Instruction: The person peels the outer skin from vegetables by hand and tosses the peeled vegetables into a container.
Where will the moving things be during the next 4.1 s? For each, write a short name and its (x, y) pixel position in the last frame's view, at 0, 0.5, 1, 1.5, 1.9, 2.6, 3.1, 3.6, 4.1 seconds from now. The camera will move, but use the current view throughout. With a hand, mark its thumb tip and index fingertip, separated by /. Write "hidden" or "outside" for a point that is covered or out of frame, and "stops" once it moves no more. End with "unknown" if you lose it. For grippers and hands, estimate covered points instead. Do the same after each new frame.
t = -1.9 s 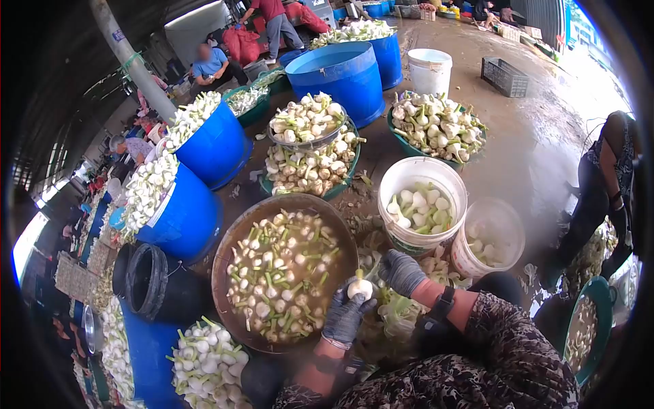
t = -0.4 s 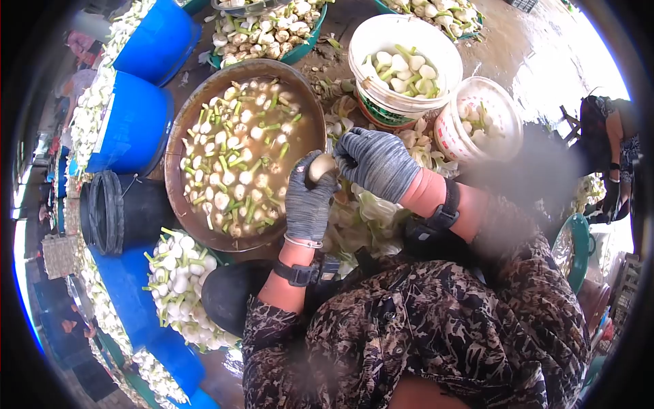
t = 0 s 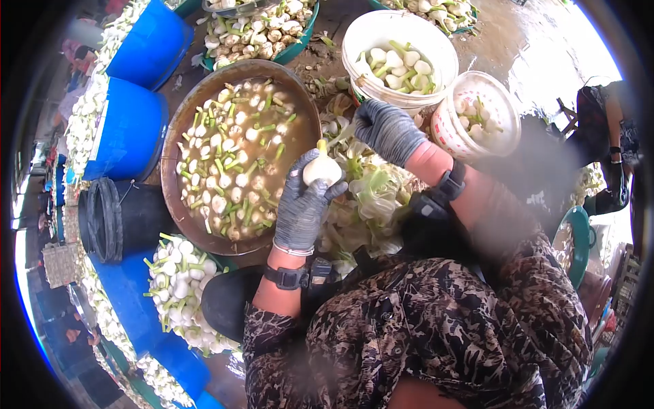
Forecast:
white garlic bulb with green stem: (322, 171) (316, 173) (328, 174) (325, 184) (337, 183) (339, 180) (351, 172) (385, 54) hidden
left hand: (325, 180)/(313, 152) (324, 178)/(314, 160) (327, 183)/(330, 154) (343, 190)/(323, 155) (351, 199)/(329, 154) (324, 169)/(342, 167) (337, 161)/(354, 158) (296, 87)/(294, 83) (280, 158)/(283, 164)
right hand: (360, 121)/(363, 118) (339, 171)/(344, 160) (363, 123)/(370, 125) (342, 180)/(340, 166) (342, 170)/(345, 159) (367, 177)/(368, 171) (389, 166)/(388, 160) (382, 173)/(379, 174) (370, 185)/(366, 179)

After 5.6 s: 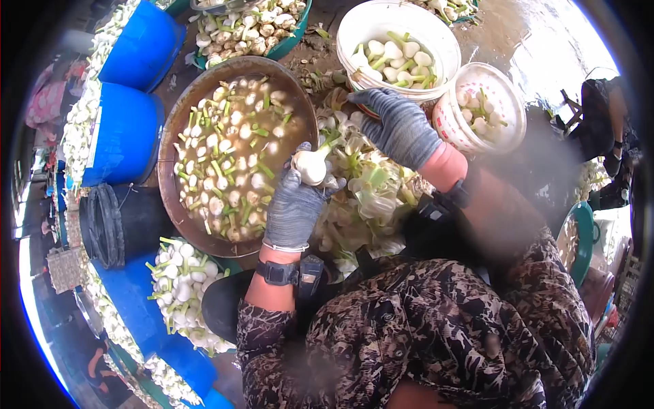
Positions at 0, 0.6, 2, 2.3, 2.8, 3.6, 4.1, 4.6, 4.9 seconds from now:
white garlic bulb with green stem: (310, 167) (334, 184) (340, 79) hidden hidden hidden hidden hidden hidden
small garlic bulb with green stem: hidden hidden hidden hidden (300, 153) (319, 163) (320, 159) (324, 159) (317, 160)
left hand: (300, 175)/(310, 149) (349, 202)/(336, 158) (343, 102)/(348, 77) (278, 117)/(285, 115) (304, 160)/(296, 151) (320, 167)/(315, 151) (320, 163)/(312, 143) stops
right hand: (358, 113)/(356, 105) (340, 166)/(347, 164) (363, 192)/(366, 173) (375, 190)/(375, 179) (363, 182)/(363, 172) (334, 166)/(333, 145) (340, 142)/(345, 138) (340, 152)/(344, 145) (361, 120)/(360, 116)

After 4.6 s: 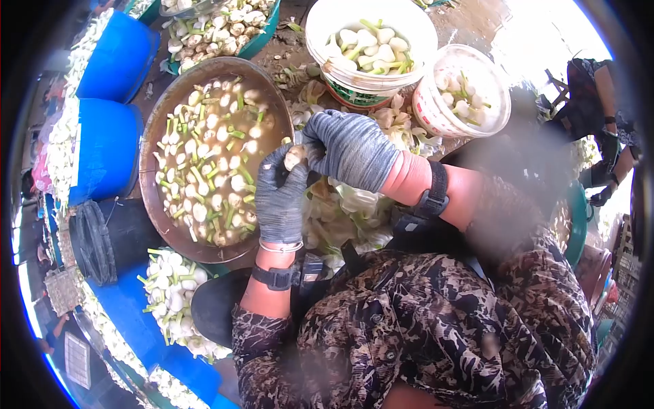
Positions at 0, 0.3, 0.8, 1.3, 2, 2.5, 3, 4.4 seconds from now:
small garlic bulb with green stem: (295, 157) (288, 159) (286, 156) (294, 159) (292, 162) (290, 173) (310, 185) hidden
left hand: (299, 162)/(287, 146) (295, 165)/(284, 144) (291, 167)/(279, 146) (303, 168)/(289, 151) (298, 169)/(287, 151) (292, 179)/(289, 153) (319, 192)/(301, 149) (239, 136)/(228, 139)
right hand: (311, 149)/(316, 140) (333, 112)/(331, 109) (303, 158)/(302, 143) (313, 153)/(317, 143) (309, 153)/(311, 146) (321, 125)/(322, 116) (316, 167)/(316, 157) (350, 210)/(345, 195)

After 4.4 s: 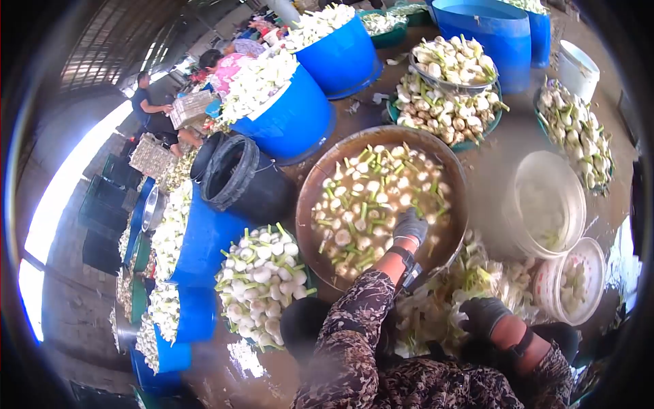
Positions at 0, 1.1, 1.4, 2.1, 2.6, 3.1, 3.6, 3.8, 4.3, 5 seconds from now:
garlic bulb with long green stem: hidden (485, 269) (461, 266) (469, 261) (471, 266) (466, 272) (466, 285) (471, 287) (465, 286) (463, 266)
left hand: (425, 216)/(413, 210) (458, 271)/(458, 258) (460, 273)/(461, 258) (468, 269)/(465, 253) (472, 276)/(467, 259) (454, 276)/(470, 260) (470, 298)/(474, 271) (476, 302)/(480, 269) (466, 298)/(473, 263) (468, 272)/(469, 251)
right hand: (462, 323)/(465, 311) (473, 282)/(491, 249) (476, 283)/(485, 259) (495, 254)/(498, 254) (488, 270)/(494, 269) (512, 261)/(514, 245) (480, 280)/(483, 275) (484, 282)/(487, 279) (474, 283)/(478, 281) (500, 272)/(502, 263)

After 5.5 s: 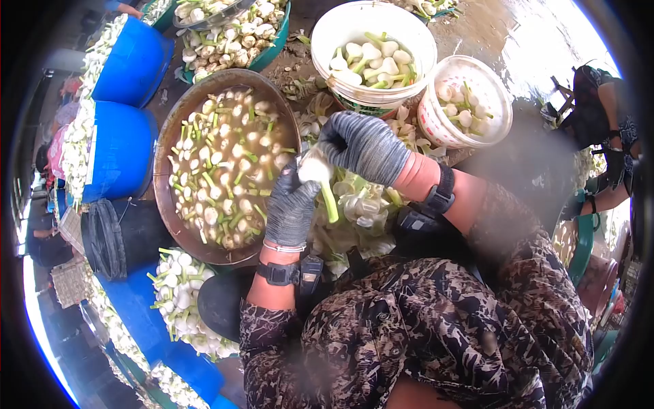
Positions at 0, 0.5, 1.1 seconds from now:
garlic bulb with long green stem: (315, 170) (443, 87) hidden
left hand: (316, 180)/(306, 154) (403, 102)/(385, 76) (286, 152)/(284, 151)
right hand: (327, 147)/(330, 139) (344, 164)/(338, 158) (338, 186)/(350, 181)

